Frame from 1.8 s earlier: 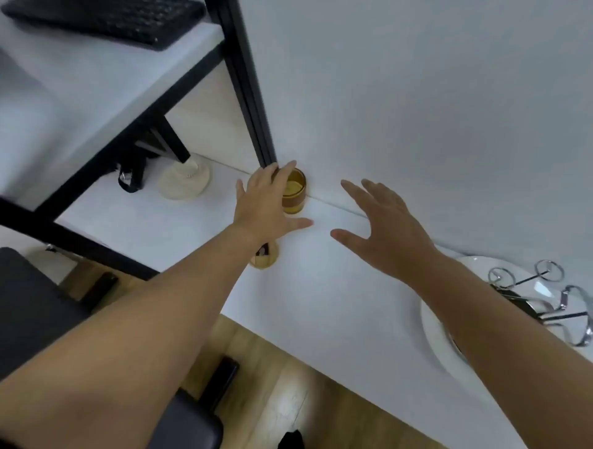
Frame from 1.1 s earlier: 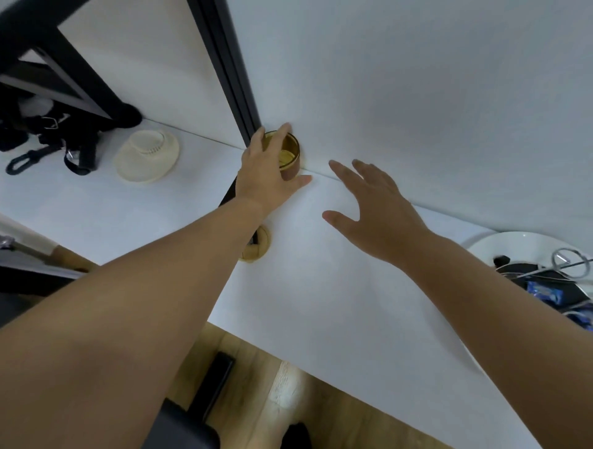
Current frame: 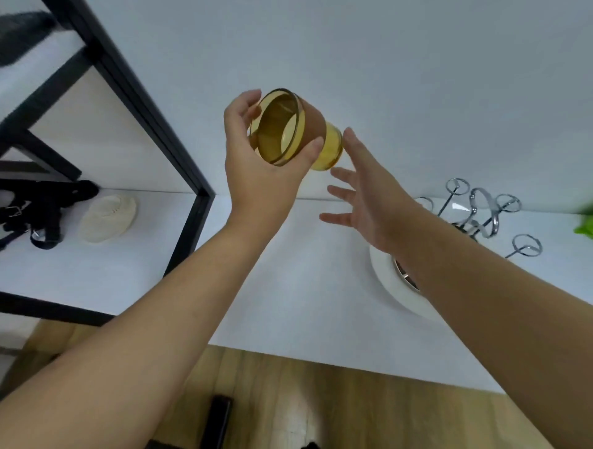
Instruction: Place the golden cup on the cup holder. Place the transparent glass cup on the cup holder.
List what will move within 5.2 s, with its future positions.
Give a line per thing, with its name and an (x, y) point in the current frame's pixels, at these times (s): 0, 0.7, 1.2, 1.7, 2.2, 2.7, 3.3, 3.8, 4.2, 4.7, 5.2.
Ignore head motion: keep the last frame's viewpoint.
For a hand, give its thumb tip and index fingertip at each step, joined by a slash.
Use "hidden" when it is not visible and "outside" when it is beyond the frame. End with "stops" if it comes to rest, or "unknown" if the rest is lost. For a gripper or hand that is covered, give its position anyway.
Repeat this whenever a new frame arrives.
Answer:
amber glass cup with brown sleeve: (296, 131) outside (588, 284) (507, 288) (498, 287) (508, 281) (532, 254) (531, 254) (569, 285) stops
chrome cup holder with round base: (449, 245) (449, 245) (449, 245) (449, 245) (445, 265) (464, 270) (498, 283) (546, 307) stops
left hand: (321, 142)/(259, 97) (510, 252)/(503, 211) (447, 252)/(441, 225) (440, 252)/(438, 234) (443, 255)/(438, 237) (461, 265)/(453, 241) (450, 269)/(442, 238) (442, 268)/(434, 234) (471, 260)/(451, 215) unknown
right hand: (343, 130)/(332, 140) outside (538, 282)/outside (476, 294)/(504, 245) (475, 296)/(499, 250) (483, 291)/(516, 238) (499, 276)/(533, 222) (500, 287)/(536, 228) (544, 296)/(588, 214) unknown

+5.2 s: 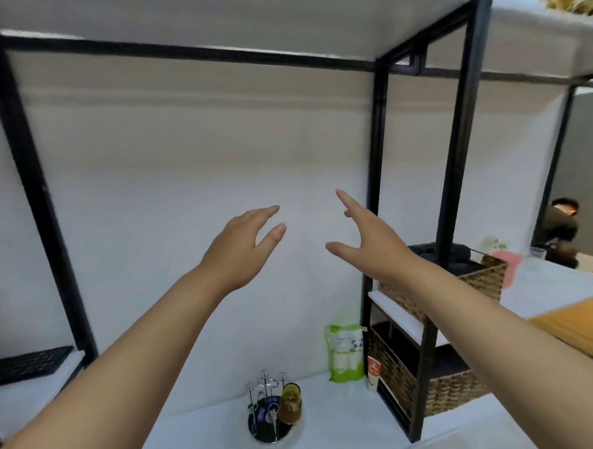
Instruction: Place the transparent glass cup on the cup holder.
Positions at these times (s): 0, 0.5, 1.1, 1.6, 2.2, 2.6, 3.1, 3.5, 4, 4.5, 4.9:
clear glass cup with cartoon face: (536, 257) (536, 257) (536, 257) (536, 257) (536, 257) (536, 257) (536, 257) (536, 257) (546, 250) (586, 219) outside
left hand: (280, 224)/(278, 206) (374, 209)/(369, 189) outside/(580, 191) outside outside outside (585, 248)/(557, 229) (559, 253)/(534, 239) (559, 247)/(538, 235) outside/(580, 198) outside
right hand: (328, 241)/(340, 188) (441, 235)/(461, 178) outside outside outside outside unknown

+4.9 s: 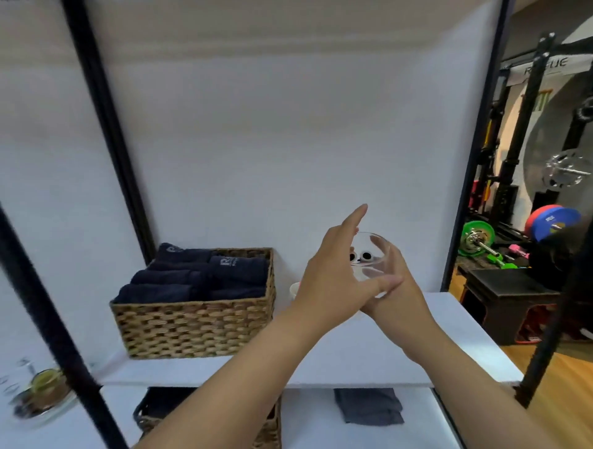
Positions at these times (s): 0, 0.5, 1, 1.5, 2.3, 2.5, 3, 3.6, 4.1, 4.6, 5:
clear glass cup with cartoon face: (368, 262) (81, 313) outside outside outside outside outside outside outside (1, 397) (7, 398)
left hand: (401, 278)/(368, 204) (46, 334)/(14, 257) outside outside outside outside outside outside outside outside outside
right hand: (347, 294)/(371, 237) (35, 355)/(79, 273) outside outside outside outside outside outside outside/(9, 368) outside/(10, 380) outside/(18, 380)

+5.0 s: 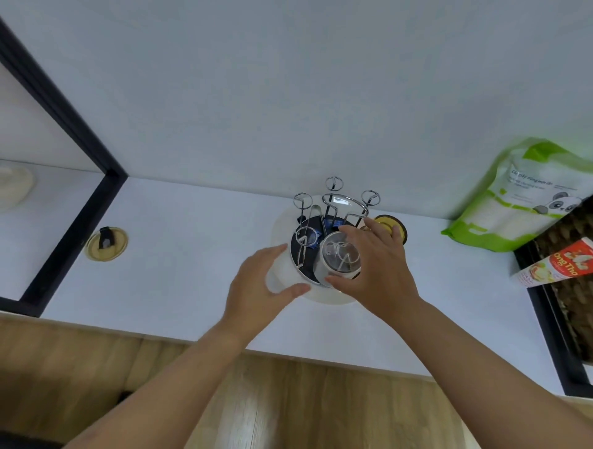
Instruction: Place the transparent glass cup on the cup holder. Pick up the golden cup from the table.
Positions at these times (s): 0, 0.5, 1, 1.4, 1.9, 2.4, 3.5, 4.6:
clear glass cup with cartoon face: (337, 258) (353, 258) (370, 248) (370, 248) (370, 248) (370, 248) (370, 248) hidden
chrome cup holder with round base: (324, 246) (327, 247) (343, 250) (343, 250) (343, 250) (343, 250) (343, 250) hidden
left hand: (308, 284)/(286, 246) (321, 225)/(313, 198) (312, 228)/(311, 210) (310, 229)/(312, 210) (309, 230)/(310, 209) (305, 224)/(304, 203) unknown
right hand: (328, 277)/(344, 230) (344, 273)/(358, 227) (363, 267)/(375, 219) (362, 267)/(376, 219) (362, 265)/(381, 215) (369, 269)/(385, 212) unknown

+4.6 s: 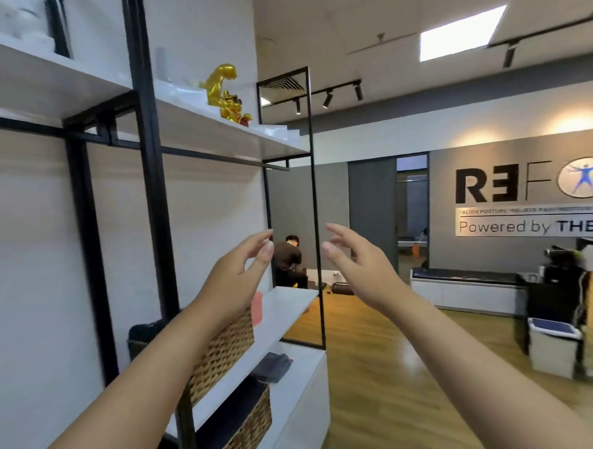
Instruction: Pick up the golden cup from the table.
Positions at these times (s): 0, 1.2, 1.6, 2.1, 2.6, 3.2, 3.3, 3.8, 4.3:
left hand: (270, 243)/(273, 225) outside outside outside unknown
right hand: (326, 241)/(326, 221) outside outside outside unknown

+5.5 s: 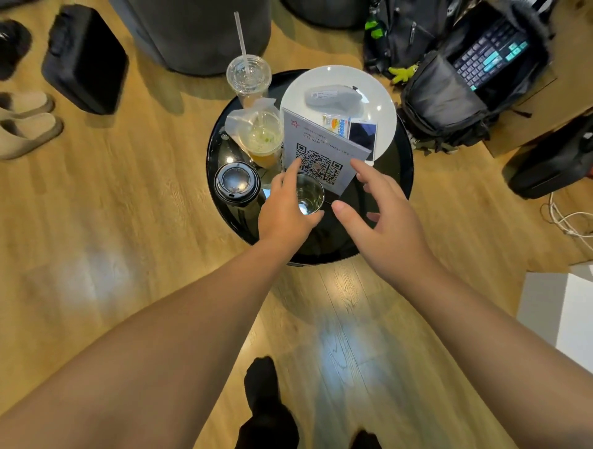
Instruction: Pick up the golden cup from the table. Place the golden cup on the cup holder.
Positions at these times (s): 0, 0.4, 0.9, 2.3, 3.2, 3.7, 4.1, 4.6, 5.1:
golden tinted glass tumbler: (305, 195) (325, 122) hidden hidden hidden hidden hidden hidden hidden
left hand: (323, 209)/(296, 157) (363, 154)/(313, 30) unknown
right hand: (338, 201)/(355, 157) (351, 176)/(413, 69) unknown

